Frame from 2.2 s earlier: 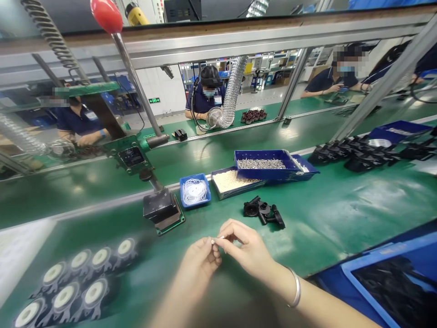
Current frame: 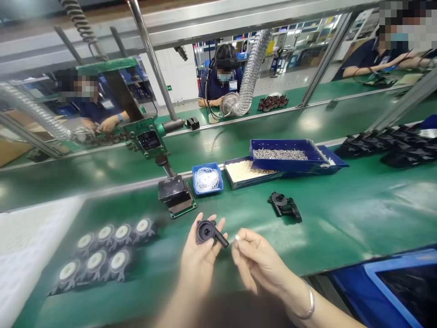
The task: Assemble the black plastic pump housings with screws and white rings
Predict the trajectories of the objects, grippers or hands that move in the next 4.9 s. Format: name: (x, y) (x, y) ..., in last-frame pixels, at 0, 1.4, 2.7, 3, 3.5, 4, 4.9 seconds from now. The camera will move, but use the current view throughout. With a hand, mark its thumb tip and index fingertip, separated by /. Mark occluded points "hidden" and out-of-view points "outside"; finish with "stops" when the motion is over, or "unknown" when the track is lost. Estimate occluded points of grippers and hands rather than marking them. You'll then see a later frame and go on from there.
black pump housing cover: (207, 232) (200, 247) (197, 238) (200, 245) (209, 242) (205, 216) (197, 210)
white shaft with cream tip: (236, 239) (212, 253) (202, 245) (205, 265) (206, 256) (201, 226) (194, 221)
left hand: (211, 239)/(202, 215) (209, 255)/(199, 224) (200, 252)/(202, 226) (202, 257)/(214, 235) (153, 238)/(157, 211) (172, 211)/(162, 186) (167, 161)/(171, 158)
right hand: (238, 241)/(236, 249) (219, 257)/(218, 262) (207, 249)/(210, 256) (210, 241)/(202, 236) (211, 238)/(206, 236) (208, 212)/(205, 212) (199, 206)/(194, 207)

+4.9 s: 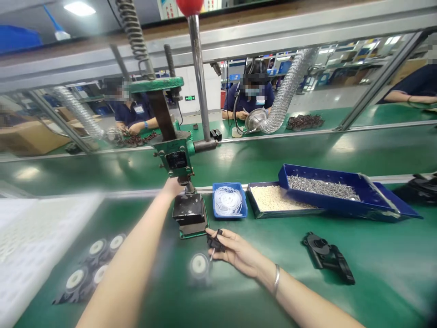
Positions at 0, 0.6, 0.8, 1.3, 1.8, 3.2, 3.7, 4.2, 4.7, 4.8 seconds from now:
black pump housing cover: (216, 241) (226, 244) (226, 245) (221, 243) (226, 243) (202, 263) (185, 248) (185, 200) (186, 199) (188, 210)
black pump base with white disc: (199, 268) (199, 268) (199, 268) (199, 268) (199, 268) (199, 283) (189, 263) (188, 208) (187, 209) (190, 220)
white shaft with cream tip: (212, 255) (221, 258) (222, 259) (218, 257) (224, 255) hidden hidden hidden hidden hidden
press lever with red knob: (198, 59) (198, 59) (198, 59) (198, 59) (198, 59) (198, 59) (198, 59) (256, 163) (215, 170) (238, 146)
left hand: (188, 176)/(193, 173) (198, 222)/(200, 196) (198, 222)/(200, 196) (198, 223)/(199, 196) (199, 294)/(194, 235) (213, 297)/(205, 260) (196, 270)/(187, 239) (196, 211)/(186, 192) (196, 211)/(186, 194) (200, 223)/(191, 204)
right hand: (219, 237)/(213, 236) (230, 239)/(223, 236) (230, 239)/(223, 237) (226, 239)/(220, 235) (232, 238)/(227, 234) (201, 272)/(208, 270) (207, 193)/(209, 178) unknown

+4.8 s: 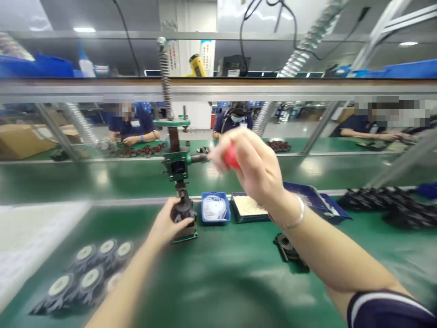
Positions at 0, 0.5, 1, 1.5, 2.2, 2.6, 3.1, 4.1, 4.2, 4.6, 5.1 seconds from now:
black pump housing cover: (183, 210) (217, 261) (218, 260) (221, 258) (220, 261) (218, 263) (220, 254) stops
black pump base with white disc: (184, 218) (215, 270) (217, 270) (219, 268) (218, 272) (217, 274) (218, 279) stops
press lever with red knob: (222, 157) (197, 108) stops
small bunch of screws: hidden hidden hidden (273, 192) (276, 188) (258, 192) (214, 249) (222, 258) (221, 260) (224, 265) (224, 264)
left hand: (192, 221)/(184, 205) (221, 278)/(219, 261) (228, 265)/(225, 257) (230, 276)/(226, 257) (225, 278)/(223, 259) (215, 270)/(213, 248) (211, 247)/(210, 250) (205, 271)/(206, 258) (212, 271)/(212, 260) (219, 266)/(221, 268) (218, 263)/(223, 265)
right hand: (234, 148)/(217, 162) (262, 185)/(265, 184) (270, 193)/(273, 194) (271, 192)/(274, 194) (272, 184)/(274, 188) (256, 194)/(259, 195) (214, 251)/(217, 253) (224, 258)/(226, 261) (224, 260)/(225, 264) stops

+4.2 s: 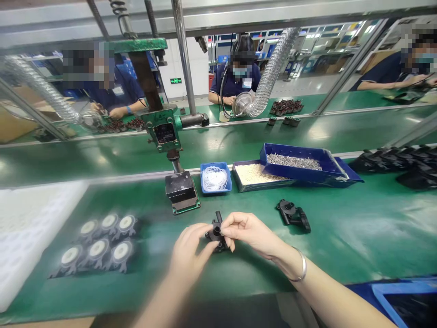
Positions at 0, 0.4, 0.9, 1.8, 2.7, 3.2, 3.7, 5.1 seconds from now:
small bunch of screws: (221, 231) (223, 236) (224, 235) (240, 223) (227, 232) hidden hidden hidden
left hand: (212, 240)/(211, 231) (219, 236)/(221, 239) (217, 234)/(223, 236) (212, 215)/(214, 223) (229, 239)/(232, 248) (199, 235)/(205, 234) (212, 244)/(214, 245) (216, 251)/(210, 229)
right hand: (223, 232)/(225, 234) (225, 233)/(226, 236) (226, 231)/(227, 235) (241, 216)/(241, 222) (229, 229)/(229, 235) (229, 225)/(228, 230) (229, 230)/(223, 231) (224, 255)/(214, 236)

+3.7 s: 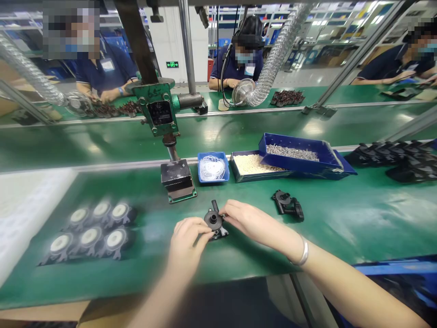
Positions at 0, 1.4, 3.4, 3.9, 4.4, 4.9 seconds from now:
left hand: (209, 231)/(211, 233) (212, 239)/(208, 217) unknown
right hand: (226, 218)/(221, 219) (221, 242)/(211, 224) (391, 173)/(404, 165) (377, 179)/(400, 174) (341, 161)/(338, 159) (325, 159)/(327, 161)

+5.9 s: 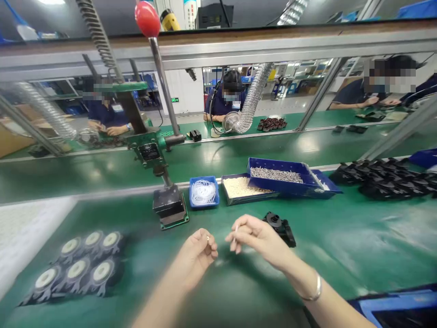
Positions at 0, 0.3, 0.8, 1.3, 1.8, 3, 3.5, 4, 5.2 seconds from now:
white shaft with cream tip: (232, 237) (203, 252) (193, 251) (189, 255) (201, 256) (302, 238) (261, 285) (207, 262) (186, 259)
black pump housing cover: (287, 233) (287, 233) (287, 233) (287, 233) (287, 233) (294, 230) (231, 260) (188, 259) (187, 254)
left hand: (210, 234)/(207, 241) (194, 247)/(191, 255) (187, 248)/(188, 254) (187, 250)/(189, 253) (197, 254)/(197, 261) (233, 282)/(234, 264) (236, 277)/(245, 263) (172, 248)/(186, 238) (176, 254)/(188, 241)
right hand: (236, 231)/(236, 231) (205, 244)/(208, 245) (196, 250)/(200, 250) (195, 260)/(189, 260) (205, 262)/(200, 263) (311, 248)/(304, 244) (260, 284)/(255, 289) (213, 262)/(214, 270) (198, 271)/(187, 262)

